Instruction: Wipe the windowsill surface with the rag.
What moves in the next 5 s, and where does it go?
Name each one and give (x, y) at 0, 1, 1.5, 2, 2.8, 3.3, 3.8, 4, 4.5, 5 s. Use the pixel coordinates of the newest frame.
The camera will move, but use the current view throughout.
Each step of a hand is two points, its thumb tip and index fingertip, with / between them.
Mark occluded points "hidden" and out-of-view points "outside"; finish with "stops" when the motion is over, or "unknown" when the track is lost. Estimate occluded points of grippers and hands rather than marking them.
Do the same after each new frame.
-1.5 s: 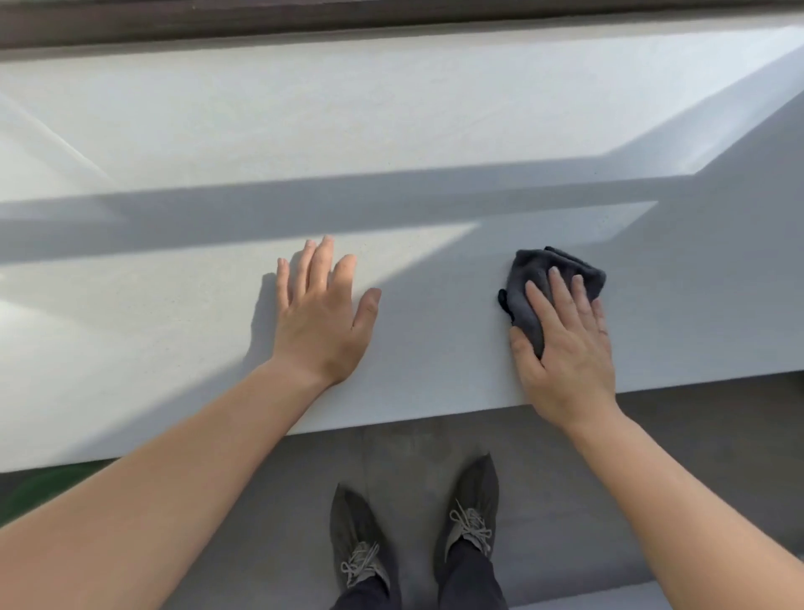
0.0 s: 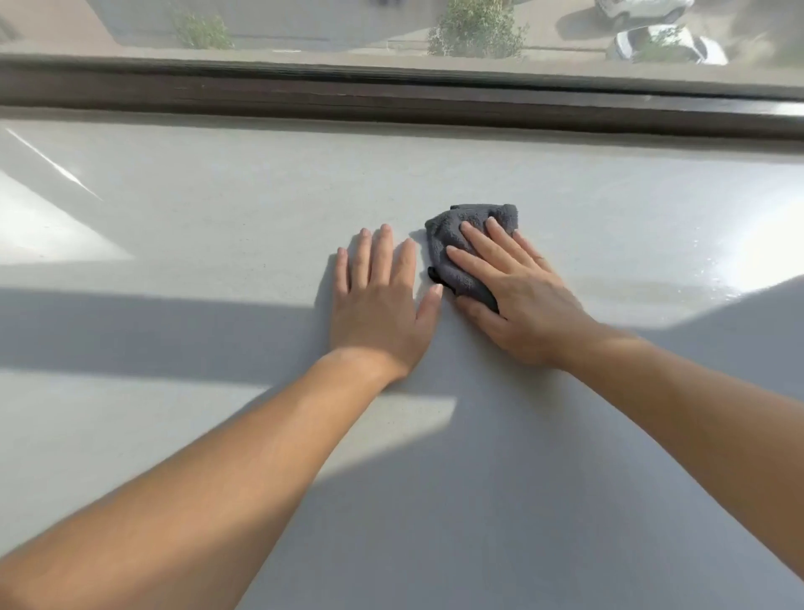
dark gray rag: (472, 249) (542, 171) (644, 188) (688, 208) (655, 323) (691, 408) (643, 571) (675, 594) outside (760, 316)
left hand: (432, 282)/(404, 237) (440, 293)/(408, 248) (466, 306)/(441, 261) (524, 340)/(490, 291) (505, 363)/(477, 318) (487, 469)/(455, 398) (486, 473)/(457, 400) (500, 486)/(468, 415) (619, 489)/(587, 409) (618, 442)/(573, 372)
right hand: (459, 298)/(451, 249) (527, 204)/(530, 166) (617, 219)/(626, 182) (655, 238)/(667, 202) (623, 367)/(629, 313) (644, 450)/(661, 388) outside/(614, 542) outside/(657, 578) (801, 511)/outside (704, 350)/(716, 297)

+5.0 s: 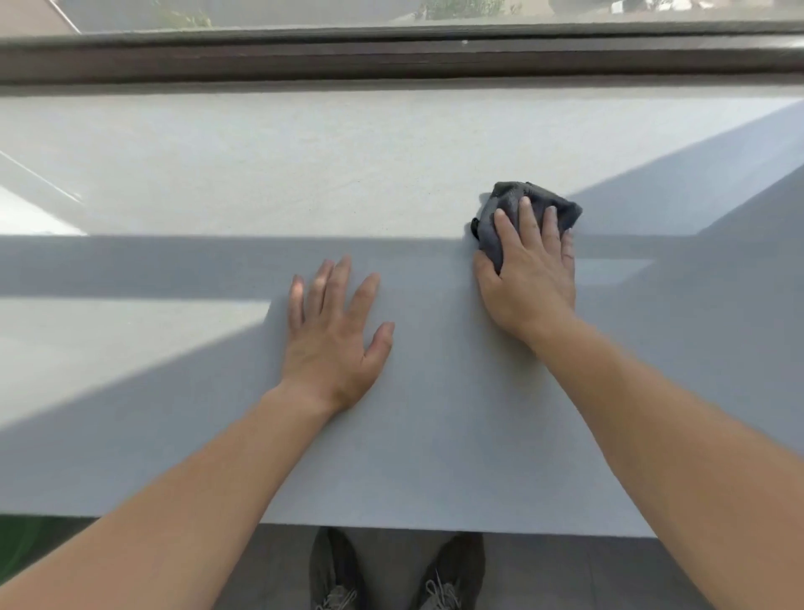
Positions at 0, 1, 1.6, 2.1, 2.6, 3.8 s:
dark gray rag: (523, 219) (442, 113) (577, 96) (547, 150) (558, 216) (574, 424)
left hand: (387, 322)/(372, 275) (418, 202)/(406, 162) (420, 202)/(408, 160) (456, 226)/(440, 198) (477, 267)/(454, 223) (508, 381)/(484, 319)
right hand: (478, 251)/(498, 208) (422, 148)/(424, 114) (548, 121)/(567, 95) (519, 186)/(526, 153) (544, 258)/(536, 216) (562, 489)/(554, 420)

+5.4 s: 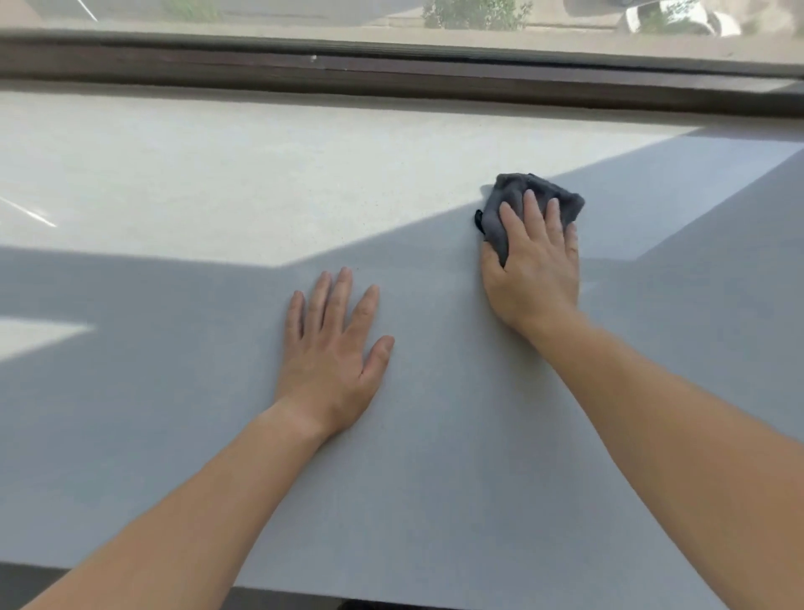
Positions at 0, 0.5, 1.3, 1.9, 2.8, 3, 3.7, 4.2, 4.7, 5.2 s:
dark gray rag: (526, 213) (475, 143) (573, 139) (558, 218) (572, 361) (651, 366) (658, 527) outside (763, 258) (714, 214)
left hand: (386, 337)/(371, 283) (433, 249)/(416, 207) (435, 250)/(415, 206) (458, 287)/(432, 252) (469, 324)/(440, 271) (486, 355)/(465, 300) (513, 438)/(489, 381) (606, 367)/(577, 313) (615, 369)/(576, 312) (646, 311)/(596, 286)
right hand: (485, 241)/(502, 203) (449, 173)/(457, 140) (540, 167)/(555, 137) (550, 257)/(544, 215) (569, 417)/(557, 361) (605, 408)/(618, 355) (648, 596)/(638, 516) (766, 439)/(773, 383) (719, 287)/(732, 246) (678, 242)/(680, 201)

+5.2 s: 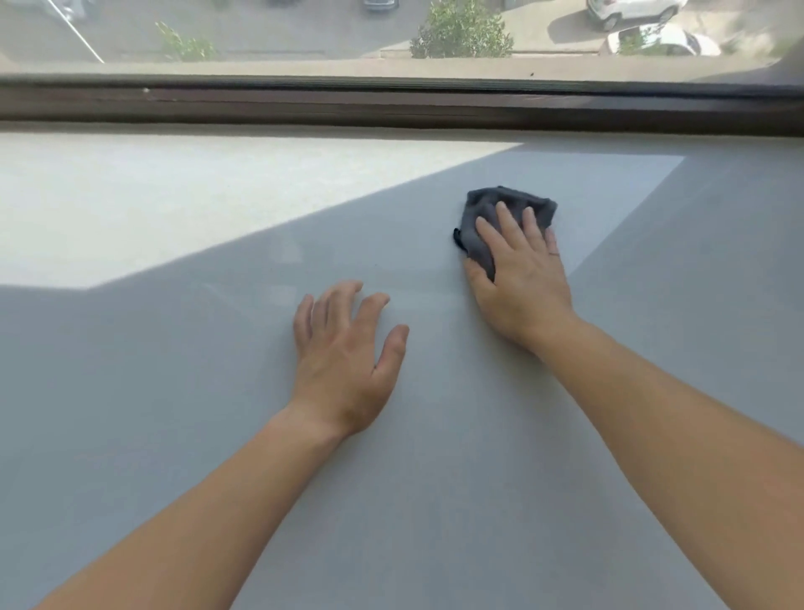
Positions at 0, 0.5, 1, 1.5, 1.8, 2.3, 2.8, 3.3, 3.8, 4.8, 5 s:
dark gray rag: (504, 226) (470, 174) (506, 168) (584, 173) (529, 233) (554, 271) (572, 308) (626, 351) (697, 437) outside (783, 450)
left hand: (398, 326)/(382, 302) (428, 243)/(412, 205) (429, 242)/(411, 202) (431, 241)/(412, 204) (482, 265)/(460, 242) (489, 316)/(465, 267) (492, 317)/(467, 266) (492, 356)/(476, 331) (529, 498)/(501, 421) (646, 442)/(616, 376) (634, 377)/(607, 320)
right hand: (469, 256)/(480, 215) (446, 204)/(452, 170) (494, 200)/(498, 167) (563, 202)/(571, 170) (512, 275)/(506, 232) (540, 318)/(529, 269) (569, 362)/(552, 308) (607, 400)/(603, 343) (659, 483)/(660, 414) (772, 550)/(774, 474) (764, 501)/(751, 430)

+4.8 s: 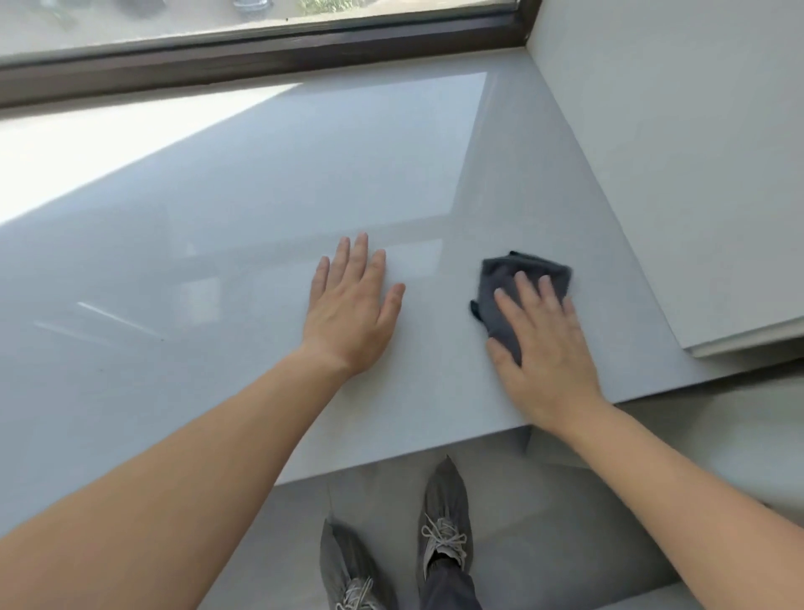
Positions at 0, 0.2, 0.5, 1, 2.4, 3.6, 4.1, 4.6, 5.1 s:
dark gray rag: (521, 299) (501, 269) (456, 192) (446, 139) (508, 56) (538, 110) (513, 165) (585, 208) (564, 230)
left hand: (394, 284)/(377, 246) (386, 241)/(369, 206) (382, 212)/(366, 179) (385, 156)/(366, 133) (401, 150)/(380, 134) (435, 169)/(416, 146) (427, 213)/(408, 185) (432, 218)/(415, 196) (462, 264)/(445, 234)
right hand: (492, 336)/(501, 289) (490, 307)/(488, 265) (441, 229)/(437, 196) (439, 168)/(435, 142) (488, 79)/(497, 57) (513, 132)/(529, 108) (492, 195)/(500, 165) (558, 235)/(577, 204) (533, 260)/(548, 225)

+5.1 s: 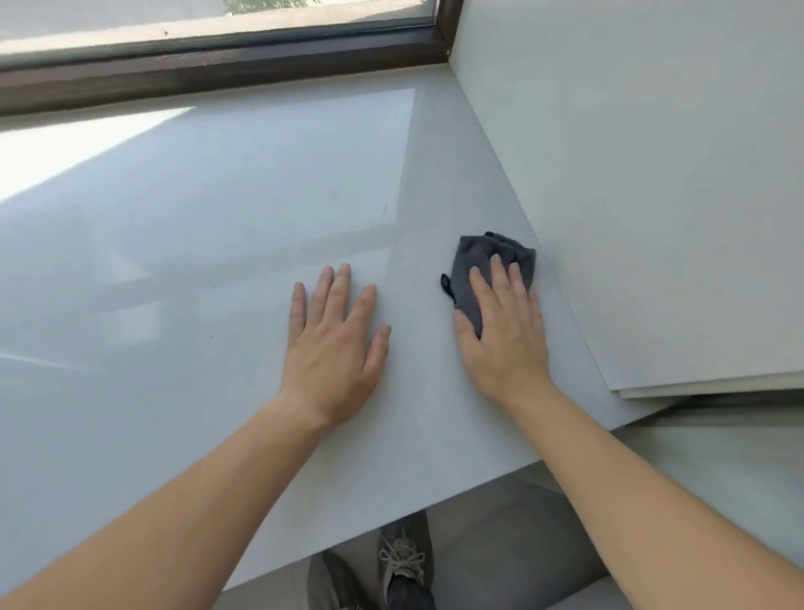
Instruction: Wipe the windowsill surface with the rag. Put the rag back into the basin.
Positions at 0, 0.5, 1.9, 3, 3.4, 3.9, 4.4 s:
dark gray rag: (490, 277) (530, 360) outside hidden hidden hidden outside
left hand: (382, 325)/(366, 285) (402, 390)/(386, 342) (65, 569)/(190, 550) unknown
right hand: (459, 311)/(475, 268) (509, 402)/(518, 348) outside/(108, 605) unknown

